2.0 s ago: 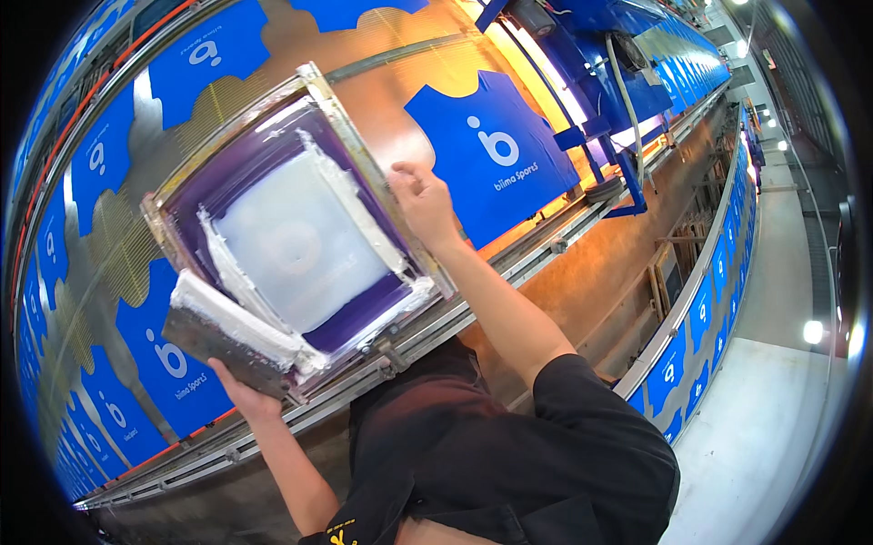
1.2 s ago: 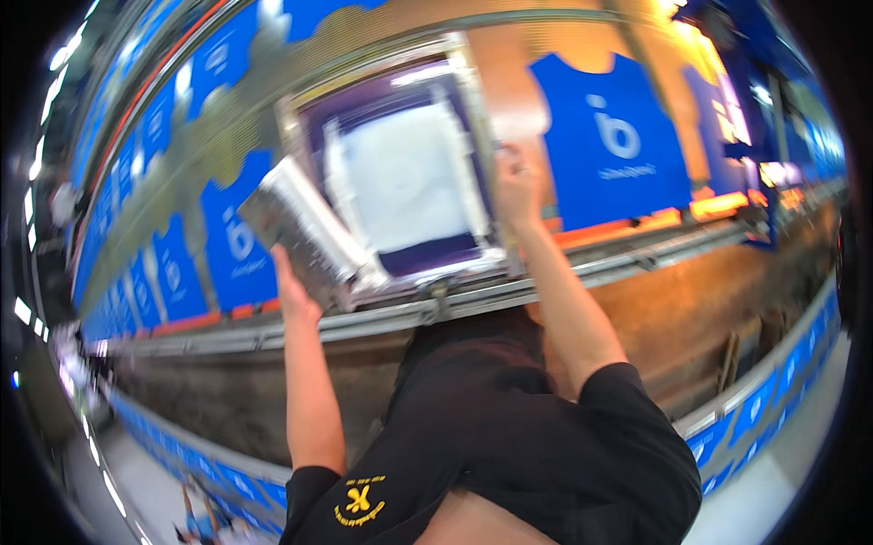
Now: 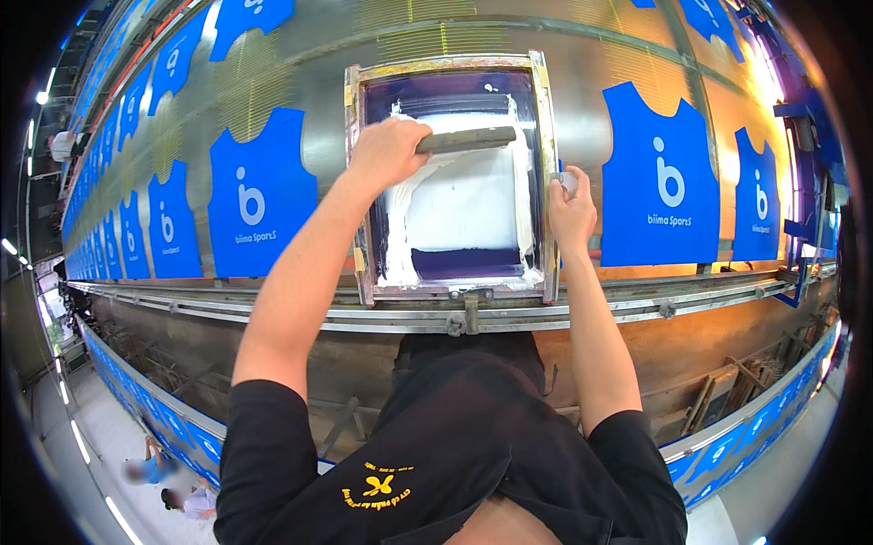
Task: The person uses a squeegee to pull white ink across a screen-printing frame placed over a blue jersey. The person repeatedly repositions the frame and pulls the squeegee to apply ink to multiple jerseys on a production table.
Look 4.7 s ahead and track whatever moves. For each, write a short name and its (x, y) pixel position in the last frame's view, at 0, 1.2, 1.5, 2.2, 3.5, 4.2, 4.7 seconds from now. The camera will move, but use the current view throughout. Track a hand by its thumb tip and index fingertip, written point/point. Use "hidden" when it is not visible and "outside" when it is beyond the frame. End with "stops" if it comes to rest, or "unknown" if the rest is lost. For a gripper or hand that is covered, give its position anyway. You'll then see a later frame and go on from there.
squeegee: (453, 142) (461, 202) (467, 276) (452, 96) (465, 254) (477, 161) (462, 141)
left hand: (425, 156)/(419, 143) (438, 213)/(426, 202) (428, 294)/(438, 269) (437, 116)/(417, 103) (443, 260)/(429, 247) (446, 184)/(436, 157) (440, 166)/(441, 144)
right hand: (554, 184)/(568, 172) (494, 208)/(504, 195) (506, 292)/(504, 276) (482, 107)/(502, 98) (493, 255)/(507, 241) (586, 172)/(592, 174) (580, 168)/(583, 170)

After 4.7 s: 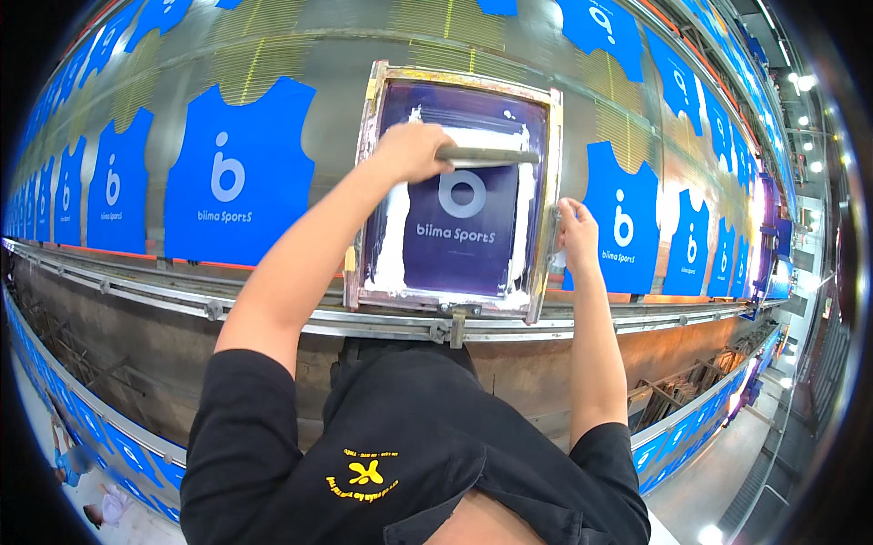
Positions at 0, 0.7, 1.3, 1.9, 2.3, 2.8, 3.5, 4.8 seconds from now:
screen-printing frame: (456, 192) (349, 175) (250, 161) (251, 170) stops
squeegee: (472, 157) (347, 275) (226, 185) (254, 92) (233, 179) (226, 287) (241, 139) (238, 234)
left hand: (447, 175)/(450, 155) (317, 288)/(329, 257) (203, 203)/(212, 183) (228, 107)/(224, 98) (218, 188)/(214, 182) (205, 295)/(211, 269) (224, 161)/(218, 150) (220, 250)/(218, 231)
right hand: (561, 201)/(559, 202) (482, 173)/(482, 172) (329, 166)/(341, 167) (270, 102)/(293, 84) (248, 186)/(258, 176) (256, 301)/(245, 282) (256, 150)/(267, 140) (250, 244)/(275, 233)

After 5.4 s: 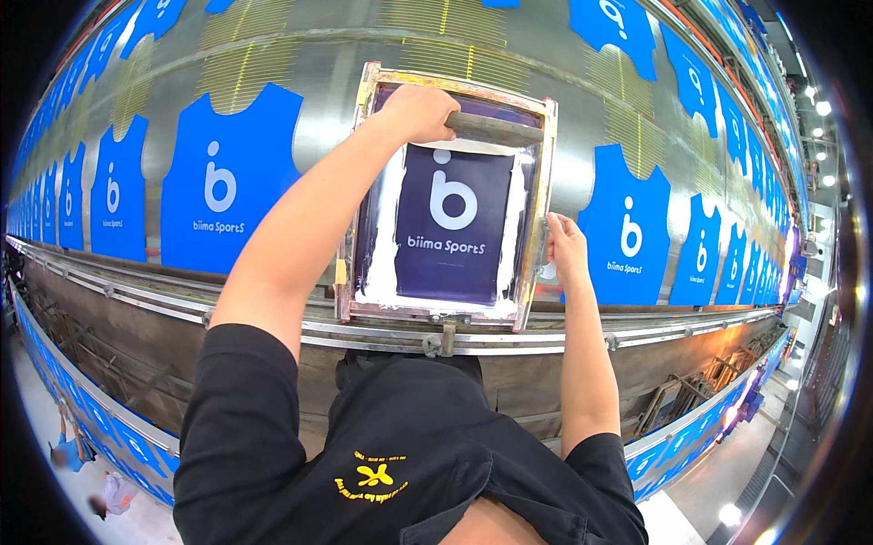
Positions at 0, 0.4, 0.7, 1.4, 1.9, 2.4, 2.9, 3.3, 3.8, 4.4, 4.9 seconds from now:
screen-printing frame: (449, 196) (451, 196) (433, 201) (247, 185) stops
squeegee: (480, 127) (448, 266) (429, 306) (215, 254) (243, 113) (227, 195) (222, 303) (235, 115) (219, 249) (223, 216) (222, 241)
left hand: (452, 140)/(446, 120) (412, 273)/(424, 254) (387, 320)/(402, 296) (195, 260)/(199, 246) (222, 125)/(220, 116) (213, 203)/(207, 195) (202, 309)/(206, 287) (221, 135)/(214, 124) (207, 255)/(201, 240) (211, 222)/(202, 212) (202, 252)/(210, 232)
right hand: (552, 215)/(549, 218) (561, 206)/(559, 204) (563, 203)/(560, 200) (318, 189)/(331, 187) (295, 156)/(324, 148) (242, 204)/(248, 192) (250, 318)/(242, 302) (247, 128)/(266, 116) (237, 255)/(241, 237) (239, 224)/(246, 210) (258, 218)/(282, 212)

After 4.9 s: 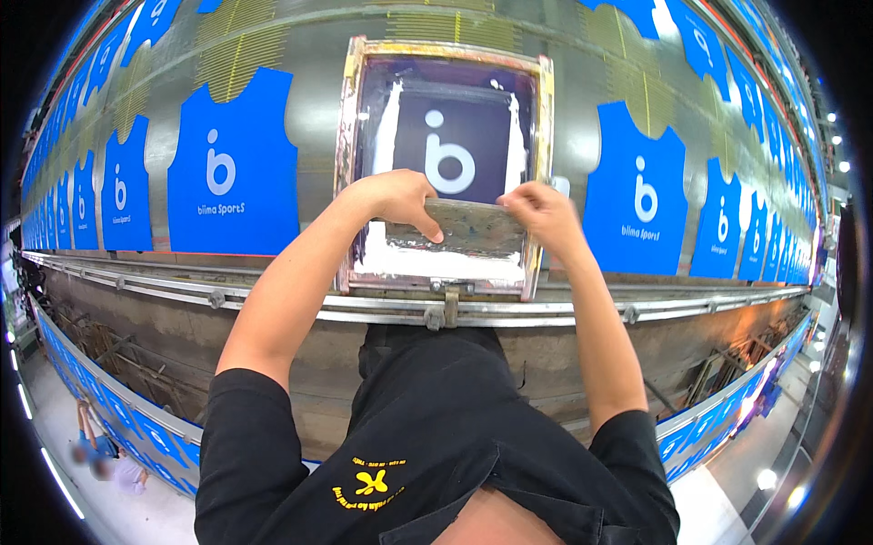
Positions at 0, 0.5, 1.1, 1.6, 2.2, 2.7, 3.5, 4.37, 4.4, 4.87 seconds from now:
screen-printing frame: (445, 168) (453, 165) (406, 154) (253, 162) (260, 171) (250, 172) stops
squeegee: (456, 225) (467, 102) (393, 264) (227, 255) (234, 107) (230, 130) (219, 201) (228, 154) (231, 136) (229, 240)
left hand: (433, 237)/(422, 214) (437, 119)/(433, 102) (361, 279)/(373, 252) (210, 268)/(216, 246) (215, 122)/(218, 113) (220, 147)/(214, 139) (208, 215)/(202, 199) (214, 176)/(210, 163) (215, 158)/(212, 146) (218, 245)/(214, 232)
right hand: (512, 201)/(522, 196) (560, 171)/(559, 177) (535, 149)/(530, 152) (320, 160)/(331, 160) (304, 158)/(324, 156) (241, 141)/(251, 129) (237, 213)/(239, 195) (240, 167)/(253, 153) (243, 148)/(257, 134) (247, 242)/(245, 227)

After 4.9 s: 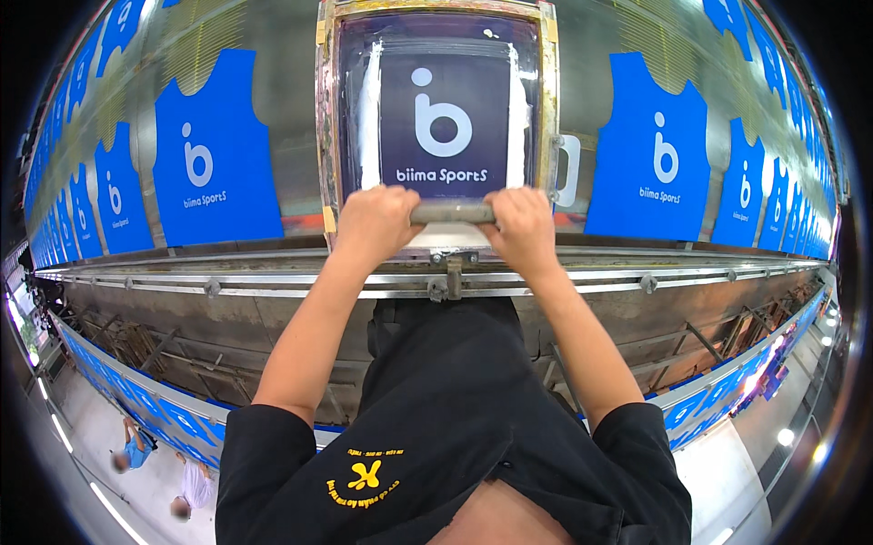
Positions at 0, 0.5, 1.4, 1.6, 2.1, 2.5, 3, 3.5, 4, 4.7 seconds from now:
screen-printing frame: (439, 128) (439, 128) (449, 134) (441, 134) (242, 149) (227, 152) (196, 162) stops
squeegee: (447, 214) (457, 186) (454, 245) (440, 248) (225, 246) (181, 192) (195, 91) (189, 188) (209, 274) (197, 167)
left hand: (418, 219)/(411, 203) (427, 205)/(418, 177) (419, 259)/(434, 230) (405, 278)/(418, 251) (209, 262)/(207, 238) (167, 209)/(167, 196) (177, 111)/(174, 101) (181, 196)/(181, 189) (193, 288)/(195, 265) (189, 178)/(181, 171)
right hand: (479, 216)/(490, 200) (523, 155)/(530, 153) (588, 126)/(588, 123) (595, 122)/(596, 117) (306, 138)/(318, 135) (269, 142)/(284, 136) (201, 108)/(217, 82) (205, 192)/(202, 182) (232, 290)/(219, 273) (213, 172)/(213, 156)

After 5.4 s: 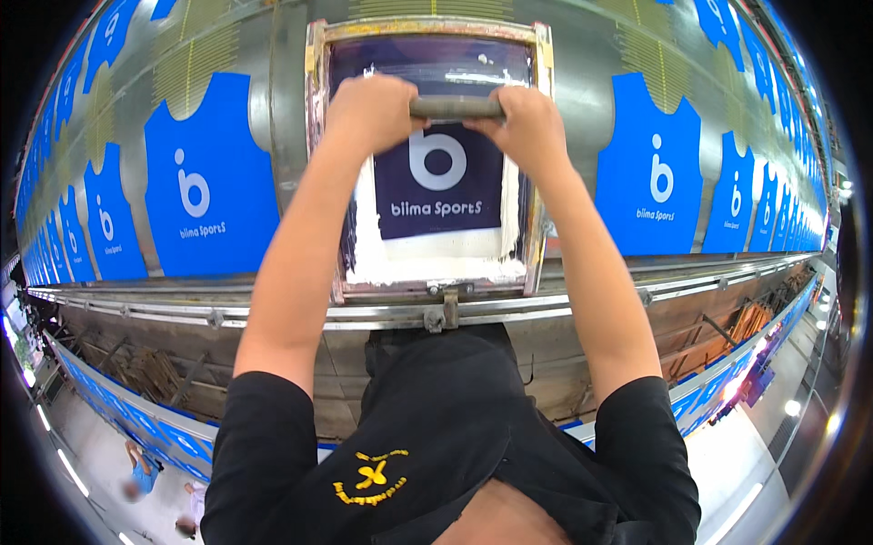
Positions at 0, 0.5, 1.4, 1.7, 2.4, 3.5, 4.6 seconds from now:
screen-printing frame: (431, 158) (431, 158) (445, 151) (437, 163) (213, 189) (198, 190) (198, 190)
squeegee: (447, 109) (452, 235) (454, 93) (452, 264) (239, 274) (200, 113) (195, 126)
left hand: (422, 132)/(402, 119) (438, 255)/(417, 233) (422, 108)/(418, 90) (419, 283)/(430, 259) (225, 294)/(225, 267) (190, 131)/(183, 123) (185, 149)/(178, 137)
right hand: (471, 130)/(498, 119) (475, 252)/(505, 237) (568, 153)/(567, 154) (575, 147)/(571, 146) (319, 160)/(325, 157) (213, 120)/(224, 103) (210, 135)/(220, 113)

